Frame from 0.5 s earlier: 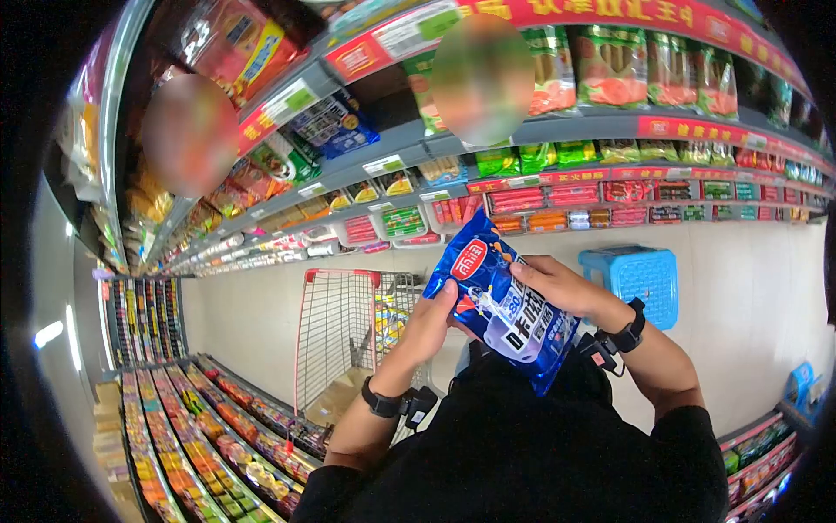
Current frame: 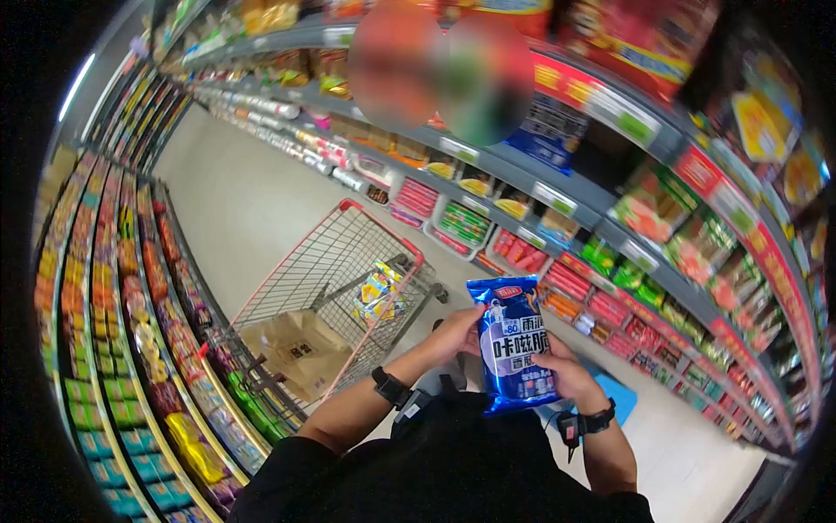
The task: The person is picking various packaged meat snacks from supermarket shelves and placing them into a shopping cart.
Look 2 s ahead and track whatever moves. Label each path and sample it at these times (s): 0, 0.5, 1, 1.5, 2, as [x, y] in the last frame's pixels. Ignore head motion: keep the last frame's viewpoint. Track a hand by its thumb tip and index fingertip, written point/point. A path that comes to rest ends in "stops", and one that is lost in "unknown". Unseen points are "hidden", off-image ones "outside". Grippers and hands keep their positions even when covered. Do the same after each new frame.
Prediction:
blue bag of sausage snacks: [512, 344] [411, 290] [370, 302] [380, 303] [380, 303]
left hand: [482, 307]/[494, 318] [361, 281]/[363, 265] [342, 304]/[341, 290] [417, 203]/[425, 194] [696, 172]/[711, 143]
right hand: [531, 357]/[522, 332] [388, 306]/[389, 298] [410, 292]/[408, 292] [572, 260]/[568, 246] [794, 227]/[812, 191]

